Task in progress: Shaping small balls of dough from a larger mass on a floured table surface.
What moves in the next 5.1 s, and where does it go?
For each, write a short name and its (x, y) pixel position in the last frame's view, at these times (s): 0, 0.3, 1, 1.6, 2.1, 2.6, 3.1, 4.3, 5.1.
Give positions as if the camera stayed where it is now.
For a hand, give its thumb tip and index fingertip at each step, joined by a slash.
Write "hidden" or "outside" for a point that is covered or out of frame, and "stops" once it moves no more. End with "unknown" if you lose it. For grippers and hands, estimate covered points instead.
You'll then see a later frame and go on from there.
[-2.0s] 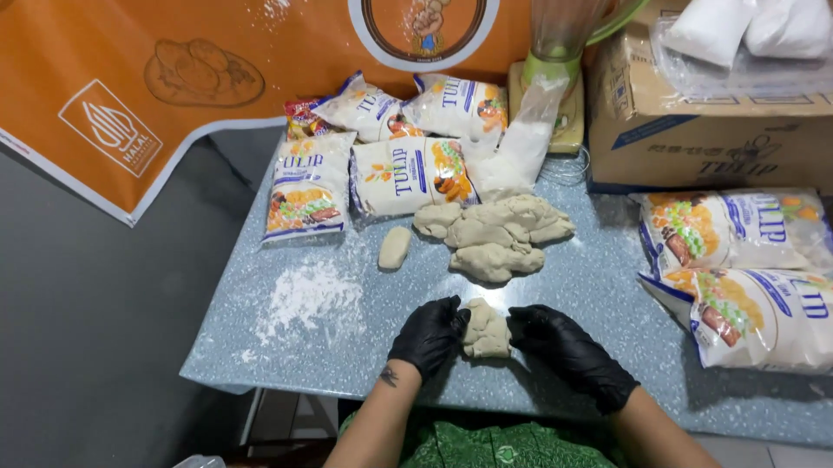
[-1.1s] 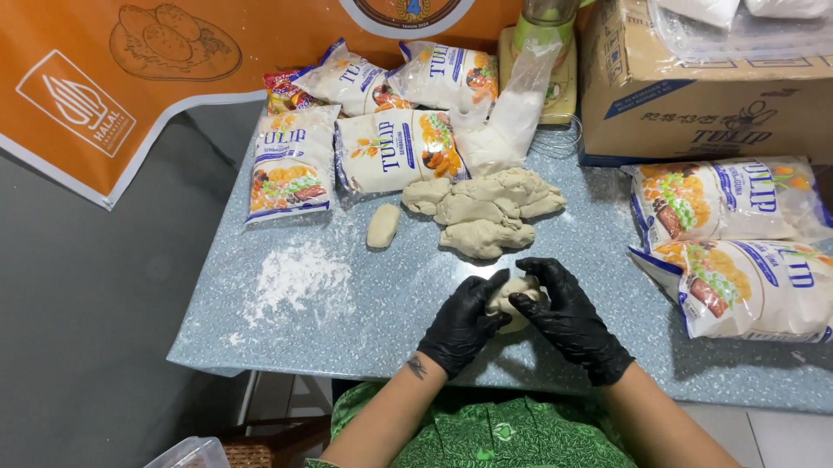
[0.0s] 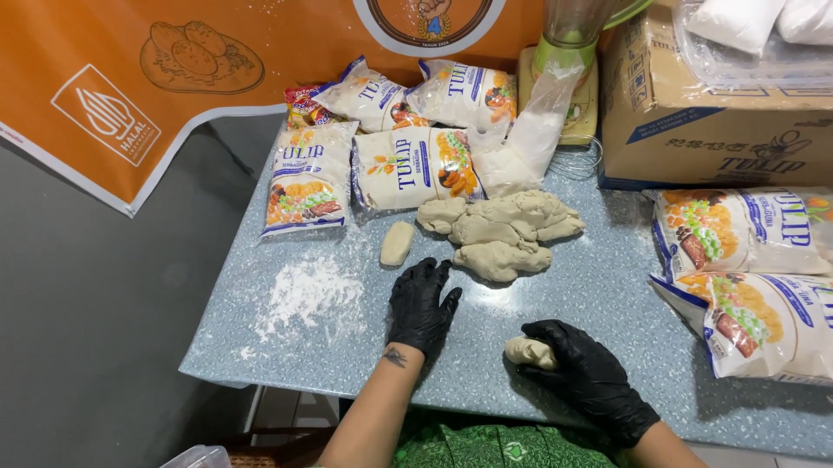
hand-sized piece of pale dough: (531, 352) (540, 317) (515, 301) (504, 307) (502, 329) (500, 350) (493, 329) (488, 323) (545, 327)
left hand: (462, 292)/(453, 264) (476, 297)/(455, 257) (467, 287)/(471, 268) (458, 288)/(466, 274) (455, 287)/(464, 273) (458, 285)/(466, 267) (448, 285)/(457, 271) stops
right hand: (519, 370)/(523, 327) (530, 307)/(523, 307) (495, 296)/(514, 296) (491, 300)/(510, 296) (485, 323)/(501, 325) (485, 308)/(501, 311) (481, 301)/(494, 303) (486, 311)/(486, 307) (464, 336)/(484, 329)

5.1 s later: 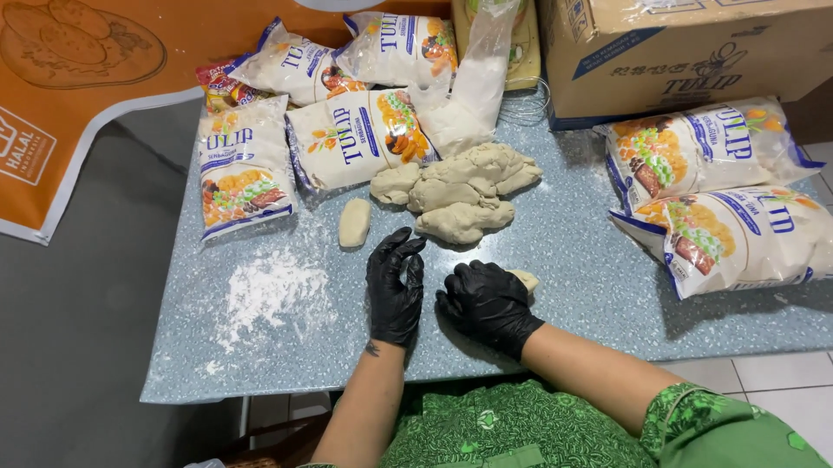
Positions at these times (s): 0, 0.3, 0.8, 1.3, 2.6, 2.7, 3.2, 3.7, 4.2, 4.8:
hand-sized piece of pale dough: (518, 283) (493, 300) (493, 300) (493, 300) (495, 290) (495, 286) (491, 275) stops
left hand: (414, 256)/(423, 243) (413, 257)/(421, 244) (417, 258)/(424, 246) (419, 258)/(427, 245) (483, 311)/(482, 260) (484, 302)/(486, 262) (485, 283)/(480, 255) (494, 271)/(495, 247) (481, 297)/(475, 263) (489, 297)/(483, 263)
right hand: (440, 307)/(459, 295) (470, 254)/(476, 253) (476, 236)/(485, 237) (464, 209)/(478, 198) (510, 302)/(504, 268) (509, 302)/(502, 268) (506, 285)/(500, 261) (499, 284)/(495, 251) (511, 290)/(506, 264) (491, 292)/(489, 260)

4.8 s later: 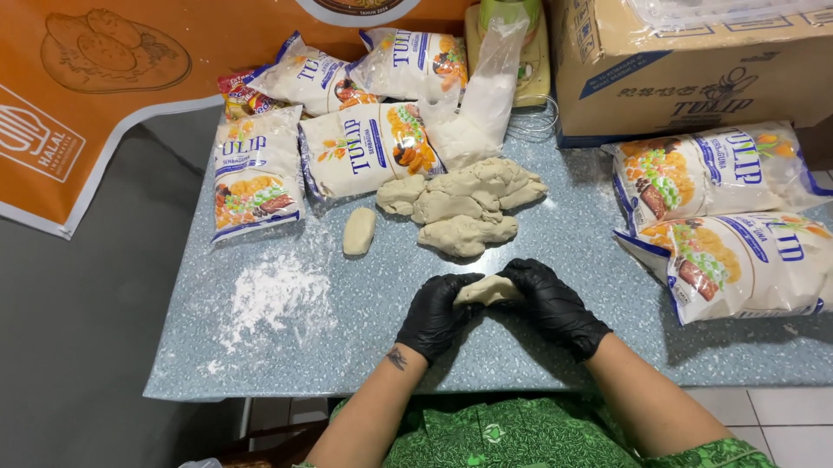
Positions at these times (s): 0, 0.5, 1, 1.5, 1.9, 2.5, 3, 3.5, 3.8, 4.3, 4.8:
hand-sized piece of pale dough: (487, 291) (488, 317) (490, 335) (473, 289) (478, 291) (476, 290) (474, 296) (471, 306) (474, 313) (468, 307) (471, 304)
left hand: (485, 311)/(481, 277) (478, 342)/(478, 295) (484, 360)/(476, 297) (469, 306)/(465, 260) (449, 309)/(443, 269) (418, 278)/(439, 285) (459, 306)/(442, 275) (461, 323)/(466, 277) (468, 318)/(467, 289) (463, 324)/(450, 274) (458, 318)/(459, 288)
right hand: (487, 306)/(487, 275) (504, 337)/(499, 299) (500, 360)/(494, 307) (485, 307)/(479, 274) (507, 302)/(505, 277) (502, 288)/(504, 271) (500, 301)/(502, 283) (477, 327)/(473, 286) (485, 330)/(480, 305) (484, 329)/(480, 285) (487, 302)/(473, 283)

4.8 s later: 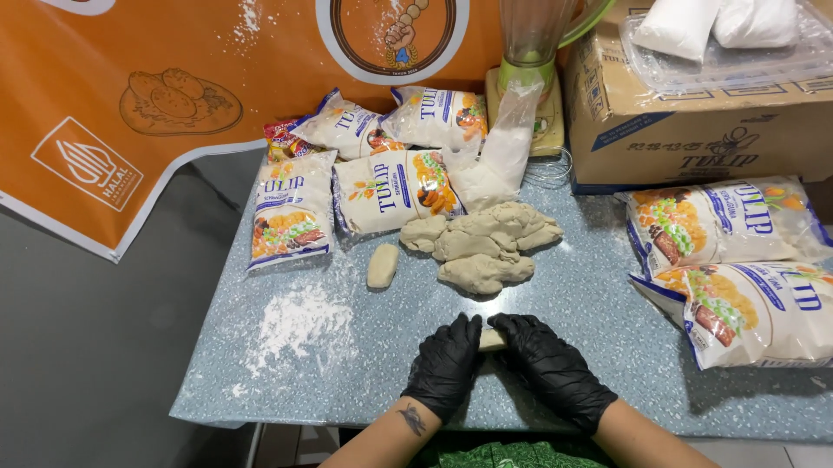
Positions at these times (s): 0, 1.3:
hand-sized piece of pale dough: (491, 339) (494, 369)
left hand: (477, 354)/(479, 324) (486, 388)/(483, 334)
right hand: (507, 338)/(493, 319) (516, 368)/(502, 336)

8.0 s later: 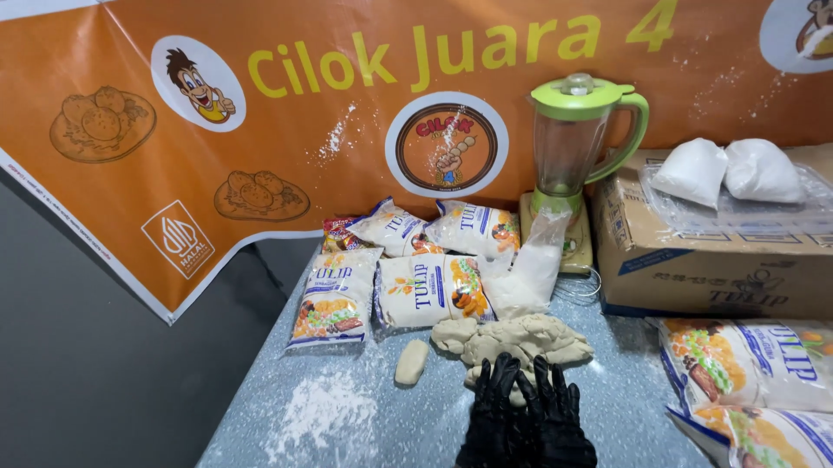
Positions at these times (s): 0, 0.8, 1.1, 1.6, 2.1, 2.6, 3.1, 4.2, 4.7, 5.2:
hand-sized piece of pale dough: (519, 394) (525, 458) (525, 456) (508, 439) (523, 445) (531, 443) outside outside (540, 464) (542, 460)
left hand: (526, 429)/(523, 390) outside/(500, 422) outside/(507, 420) (516, 445)/(504, 415) (528, 438)/(521, 419) (532, 454)/(525, 431) (515, 452)/(514, 431) outside/(522, 441) outside/(532, 428) outside/(533, 435)

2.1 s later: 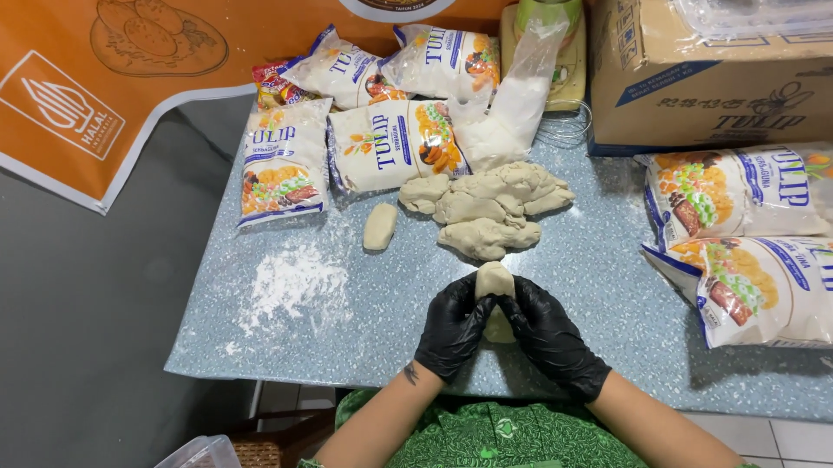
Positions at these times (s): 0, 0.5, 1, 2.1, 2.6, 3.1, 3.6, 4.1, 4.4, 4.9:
hand-sized piece of pale dough: (495, 299) (503, 296) (490, 319) (496, 327) (510, 313) (512, 308) (507, 303) (510, 306) (499, 307) (495, 294)
left hand: (500, 293)/(492, 275) (503, 305)/(497, 285) (486, 303)/(486, 284) (499, 325)/(493, 294) (505, 324)/(504, 282) (502, 317)/(505, 287) (497, 308)/(500, 294) (494, 302)/(490, 271) (487, 321)/(482, 283) (480, 309)/(484, 285)
right hand: (491, 296)/(489, 278) (498, 303)/(501, 274) (482, 311)/(474, 287) (486, 338)/(482, 306) (511, 326)/(516, 284) (521, 310)/(518, 291) (504, 304)/(501, 283) (519, 301)/(519, 269) (523, 320)/(516, 287) (513, 312)/(506, 291)

